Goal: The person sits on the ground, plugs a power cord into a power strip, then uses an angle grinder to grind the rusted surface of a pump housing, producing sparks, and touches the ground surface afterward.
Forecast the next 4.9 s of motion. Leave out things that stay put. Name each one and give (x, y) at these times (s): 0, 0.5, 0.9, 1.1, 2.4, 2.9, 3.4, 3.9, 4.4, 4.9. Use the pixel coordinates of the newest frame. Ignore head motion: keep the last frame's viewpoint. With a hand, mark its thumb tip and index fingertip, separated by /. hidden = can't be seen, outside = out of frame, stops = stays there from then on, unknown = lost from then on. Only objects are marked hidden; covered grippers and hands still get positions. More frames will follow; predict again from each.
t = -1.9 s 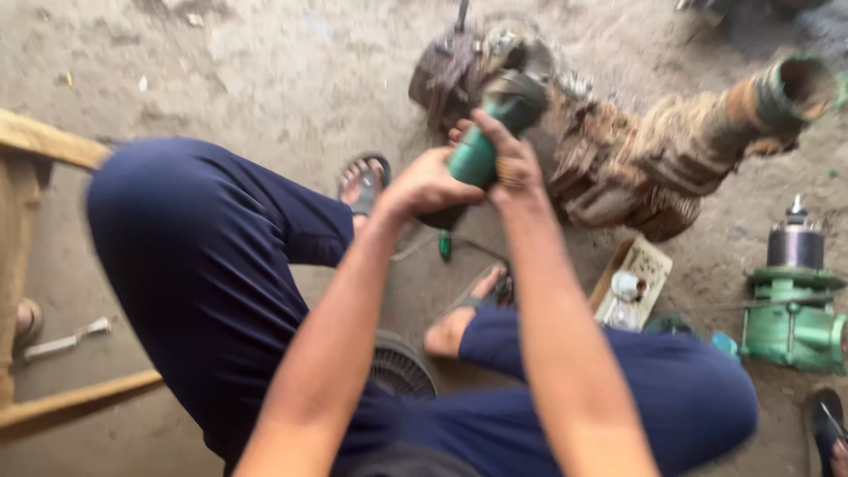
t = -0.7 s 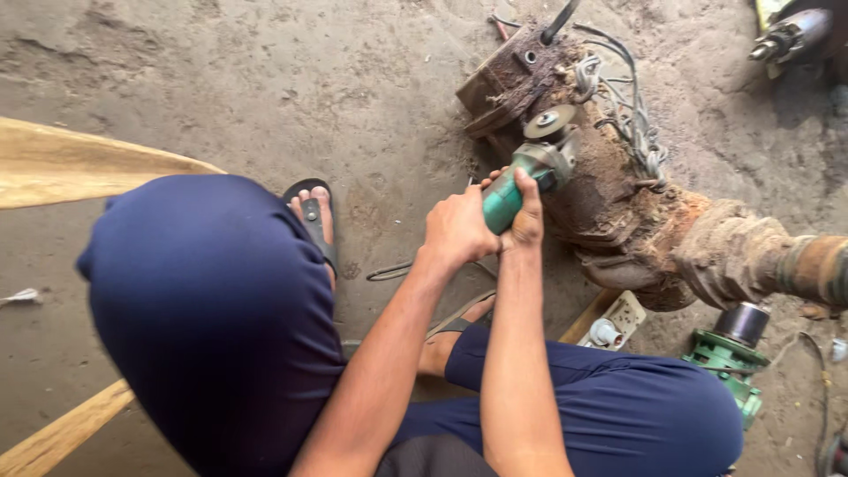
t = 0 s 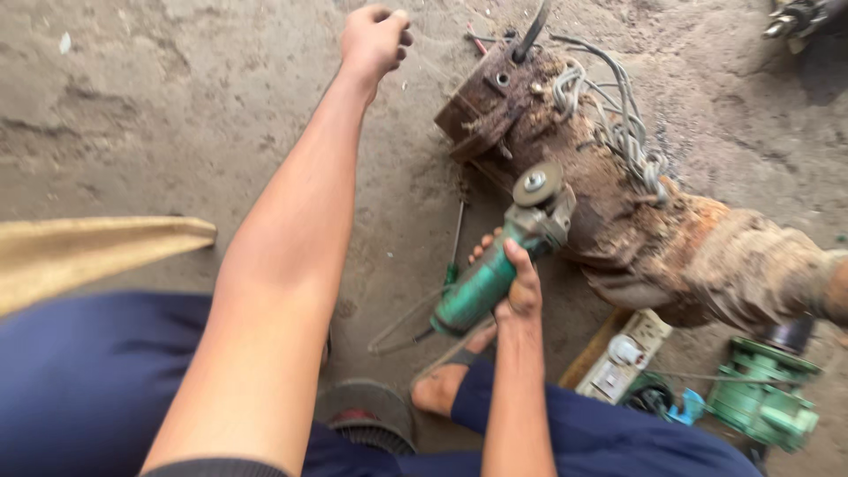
green angle grinder: (504, 257) (510, 306) (513, 326) (502, 329) (485, 295) (489, 270) (482, 268) stops
large rusty pump with pipe: (623, 212) (615, 224) (624, 226) (608, 225) (618, 224) stops
left hand: (408, 7)/(414, 16) (529, 27)/(540, 41) (522, 18)/(526, 41) (494, 38)/(503, 67) (410, 227)/(400, 216) (484, 327)/(456, 291) (466, 344)/(452, 299) stops
right hand: (508, 246)/(498, 233) (512, 301)/(495, 285) (515, 322)/(500, 303) (506, 323)/(490, 304) (486, 283)/(474, 271) (486, 258)/(475, 253) (482, 257)/(471, 250) stops

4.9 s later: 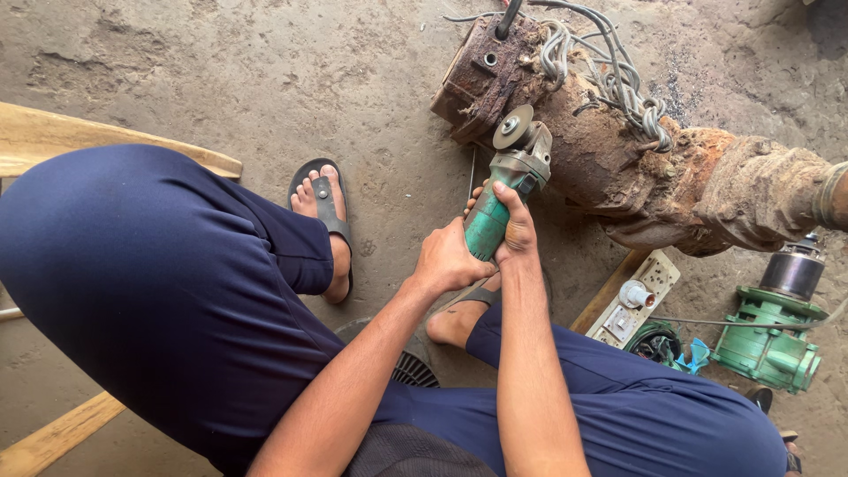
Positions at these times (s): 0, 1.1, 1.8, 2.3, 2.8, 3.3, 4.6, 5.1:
left hand: (491, 272)/(470, 237) (498, 267)/(470, 238) (496, 257)/(453, 210) (493, 246)/(490, 188) (496, 255)/(487, 196) (484, 253)/(484, 197) (491, 256)/(483, 193) (487, 261)/(481, 197)

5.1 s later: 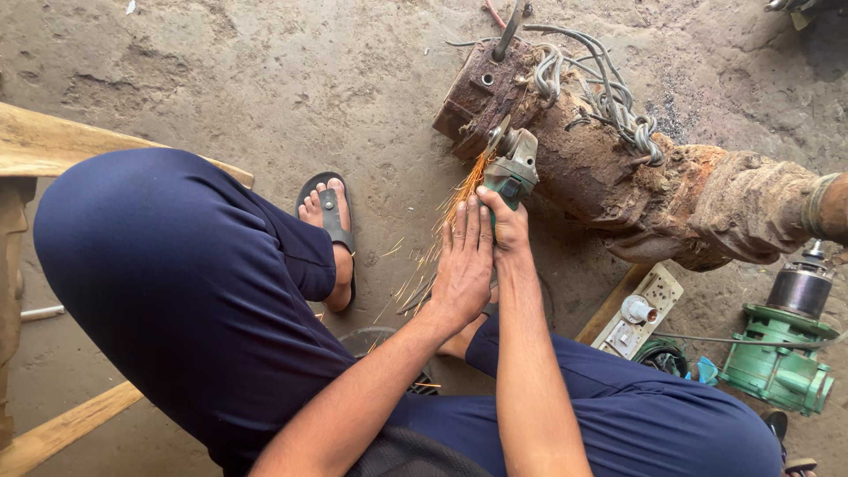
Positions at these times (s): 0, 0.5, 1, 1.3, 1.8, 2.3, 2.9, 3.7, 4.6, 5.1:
green angle grinder: (498, 196) (496, 200) (494, 200) (493, 200) (492, 202) (491, 204) (490, 203) (489, 203) (493, 202) (501, 222)
left hand: (485, 272)/(479, 210) (486, 277)/(477, 213) (471, 271)/(474, 213) (472, 275)/(472, 216) (468, 278)/(470, 218) (468, 276)/(471, 218) (466, 277)/(470, 218) (467, 279)/(469, 217) (471, 276)/(476, 216) (491, 287)/(457, 224)
right hand: (484, 191)/(486, 187) (479, 194)/(482, 193) (477, 198)/(480, 196) (477, 199)/(478, 198) (474, 202)/(476, 201) (472, 201)/(473, 203) (472, 202)/(475, 202) (471, 201)/(472, 201) (476, 203)/(475, 204) (492, 216)/(488, 210)

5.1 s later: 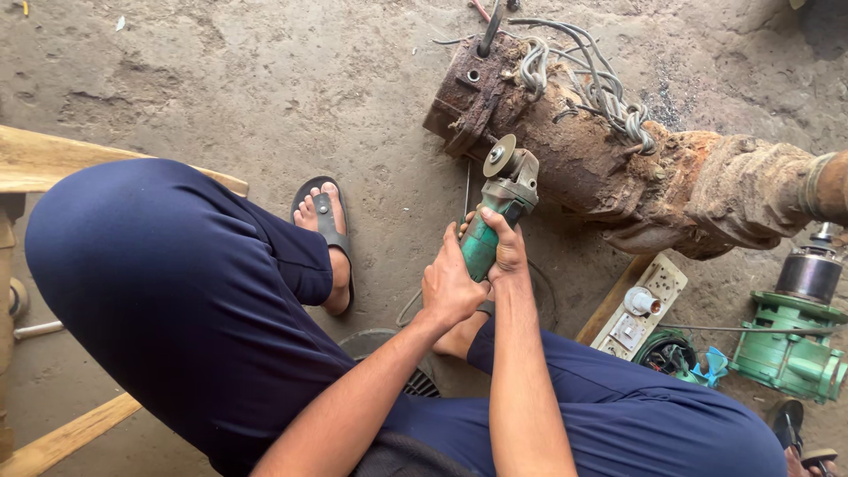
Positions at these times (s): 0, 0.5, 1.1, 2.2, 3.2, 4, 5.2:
green angle grinder: (494, 217) (489, 211) (486, 209) (483, 204) (480, 204) stops
left hand: (487, 283)/(450, 222) (487, 274)/(455, 228) (487, 272)/(453, 228) (484, 266)/(453, 237) (484, 262)/(453, 242) stops
right hand: (485, 212)/(481, 206) (479, 204)/(476, 201) (476, 203)/(474, 201) (468, 198)/(467, 197) (465, 197)/(466, 197) stops

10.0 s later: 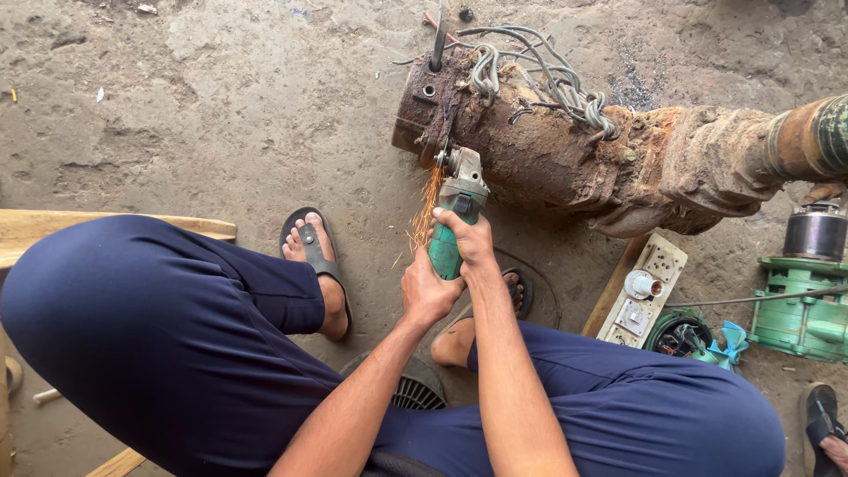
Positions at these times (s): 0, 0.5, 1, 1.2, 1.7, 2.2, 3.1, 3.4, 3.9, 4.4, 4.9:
green angle grinder: (456, 215) (454, 214) (456, 215) (457, 212) (483, 222) (465, 226) (450, 223) (451, 219) stops
left hand: (467, 273)/(435, 259) (466, 275)/(434, 260) (468, 273)/(437, 258) (472, 267)/(437, 254) (489, 283)/(456, 261) (477, 285)/(442, 258) (465, 281)/(431, 261) (464, 277)/(432, 258) stops
right hand: (438, 213)/(442, 210) (437, 213)/(442, 210) (437, 214)/(442, 211) (439, 212)/(442, 211) (471, 217)/(469, 218) (447, 224)/(451, 221) (433, 221)/(439, 217) (434, 216)/(440, 212) stops

